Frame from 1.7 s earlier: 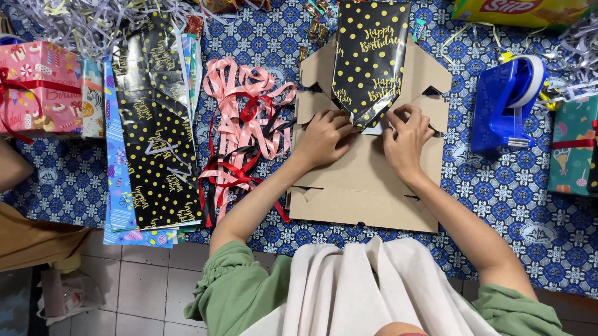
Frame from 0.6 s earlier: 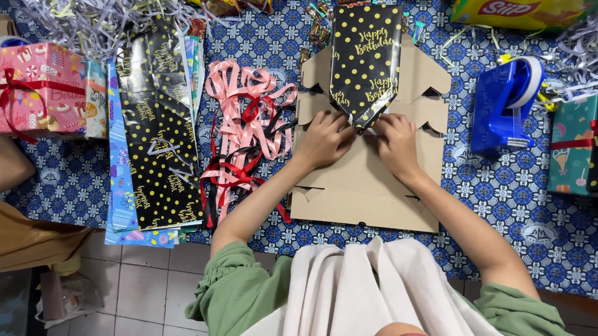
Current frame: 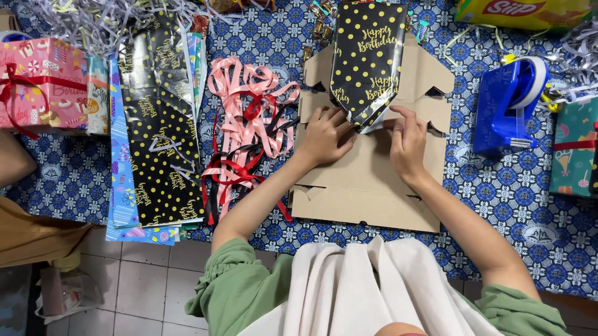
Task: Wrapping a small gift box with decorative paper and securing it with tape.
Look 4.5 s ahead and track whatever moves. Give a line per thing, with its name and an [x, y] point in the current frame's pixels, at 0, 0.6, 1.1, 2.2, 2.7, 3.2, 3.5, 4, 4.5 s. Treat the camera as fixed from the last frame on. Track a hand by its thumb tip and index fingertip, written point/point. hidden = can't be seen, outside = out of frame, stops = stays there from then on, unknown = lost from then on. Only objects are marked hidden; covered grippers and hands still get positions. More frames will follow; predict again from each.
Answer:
left hand: [355, 137]/[353, 127] [355, 136]/[353, 129] [357, 136]/[356, 131] [358, 135]/[350, 121] [352, 126]/[347, 114] [351, 127]/[352, 117] [350, 126]/[351, 118] [349, 125]/[355, 115] [325, 120]/[336, 111]
right hand: [398, 130]/[392, 110] [387, 140]/[376, 118] [390, 133]/[369, 131] [376, 136]/[371, 119] [377, 137]/[368, 120] [379, 134]/[363, 123] [391, 126]/[374, 116] [395, 123]/[400, 88] [394, 120]/[409, 87]

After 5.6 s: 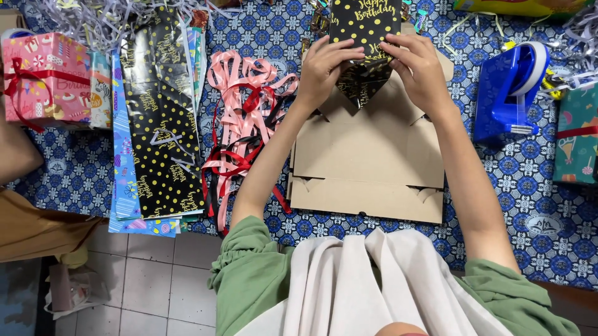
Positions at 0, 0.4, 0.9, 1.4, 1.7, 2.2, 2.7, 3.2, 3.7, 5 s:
left hand: [345, 59]/[361, 55] [354, 73]/[363, 67] [354, 75]/[363, 68] [348, 75]/[366, 74] [354, 75]/[367, 76] [355, 74]/[365, 76] [356, 75]/[365, 76] [357, 76]/[365, 78] [360, 90]/[362, 84] [353, 88]/[361, 58]
right hand: [394, 57]/[382, 45] [381, 70]/[381, 61] [384, 68]/[387, 58] [390, 64]/[388, 67] [390, 64]/[388, 68] [383, 64]/[380, 68] [367, 85]/[364, 88] [366, 96]/[359, 96] [368, 98]/[366, 93] [362, 116]/[367, 106]

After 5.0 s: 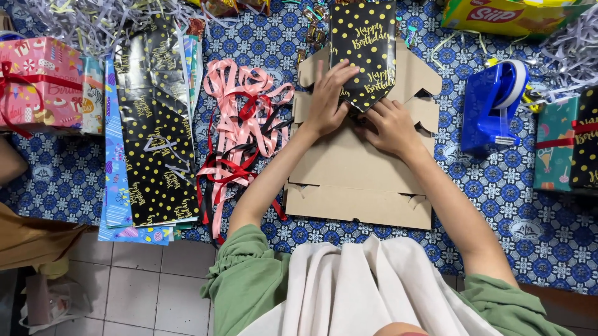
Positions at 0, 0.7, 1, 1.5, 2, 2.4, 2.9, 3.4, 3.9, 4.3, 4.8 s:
black polka-dot wrapped gift box: [363, 54] [362, 57] [362, 58] [364, 62] [365, 61] [365, 62] [364, 61] [370, 68] [375, 58] [380, 54] [379, 54]
left hand: [350, 100]/[358, 71] [353, 134]/[353, 117] [358, 130]/[354, 117] [357, 126]/[352, 123] [356, 124]/[351, 119] [356, 124]/[348, 124] [348, 112]/[342, 109] [361, 129]/[342, 80] [369, 89]/[359, 49] [372, 75]/[363, 45] [372, 80]/[368, 51]
right hand: [358, 126]/[362, 117] [358, 123]/[365, 123] [358, 128]/[364, 118] [362, 120]/[368, 119] [364, 121]/[371, 115] [364, 122]/[371, 114] [361, 118]/[367, 120] [376, 117]/[377, 118] [384, 70]/[388, 78] [392, 61]/[394, 59] [390, 63]/[384, 50]

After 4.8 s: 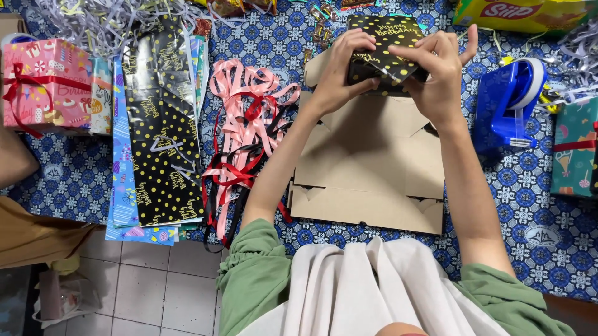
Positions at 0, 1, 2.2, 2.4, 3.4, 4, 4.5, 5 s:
piece of clear tape: hidden hidden hidden hidden [519, 126] [525, 145] [516, 151] [487, 170]
left hand: [379, 79]/[375, 50] [371, 73]/[365, 36] [367, 75]/[384, 68] [367, 70]/[382, 63] [374, 75]/[388, 72] stops
right hand: [398, 63]/[392, 49] [380, 78]/[374, 58] [397, 87]/[385, 95] [423, 135]/[411, 127] [520, 134]/[524, 134] [529, 145]/[525, 155] [513, 152]/[510, 157] [488, 175]/[495, 184]

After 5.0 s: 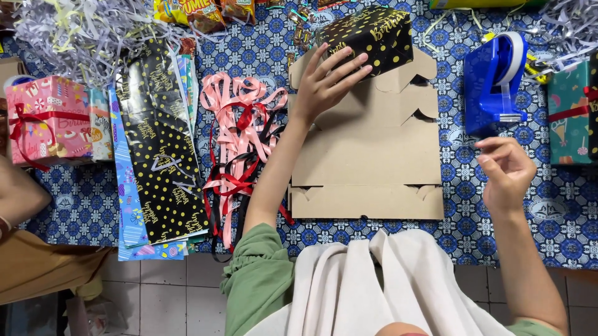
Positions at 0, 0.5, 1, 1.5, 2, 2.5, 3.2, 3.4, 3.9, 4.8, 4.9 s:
piece of clear tape: [478, 149] [406, 139] [388, 143] [384, 120] [377, 79] [376, 75] [375, 80] [377, 79] [376, 77] hidden hidden
left hand: [354, 73]/[369, 67] [351, 72]/[367, 65] [351, 72]/[367, 65] [351, 73]/[367, 65] [349, 74]/[370, 70] [341, 71]/[373, 72] [351, 74]/[371, 71] [347, 75]/[371, 72] [345, 75]/[372, 74] [345, 72]/[360, 61] [351, 70]/[359, 58]
right hand: [481, 154]/[488, 163] [407, 145]/[407, 138] [390, 146]/[393, 141] [383, 121]/[385, 120] [380, 79]/[380, 80] [379, 73]/[377, 74] [379, 81]/[377, 84] [381, 79]/[380, 81] [380, 76]/[381, 77] [364, 65]/[364, 59] [364, 66]/[360, 63]

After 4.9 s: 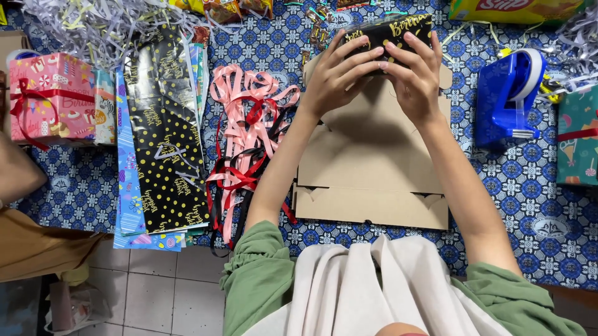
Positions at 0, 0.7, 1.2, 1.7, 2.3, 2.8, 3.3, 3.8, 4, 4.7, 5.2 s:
left hand: [371, 71]/[382, 60] [374, 70]/[376, 66] [377, 70]/[368, 68] [375, 67]/[381, 56] [376, 69]/[377, 71] [379, 69]/[381, 73] [382, 77]/[383, 66] [375, 70]/[389, 60] [373, 68]/[388, 59] [375, 70]/[381, 68] [377, 71]/[391, 62]
right hand: [385, 69]/[382, 65] [392, 74]/[376, 70] [390, 73]/[374, 70] [384, 70]/[381, 64] [385, 69]/[416, 42] [389, 73]/[393, 65] [394, 65]/[396, 69] [414, 62]/[416, 62] [435, 59]/[429, 62] [397, 70]/[393, 77] [393, 71]/[390, 76]

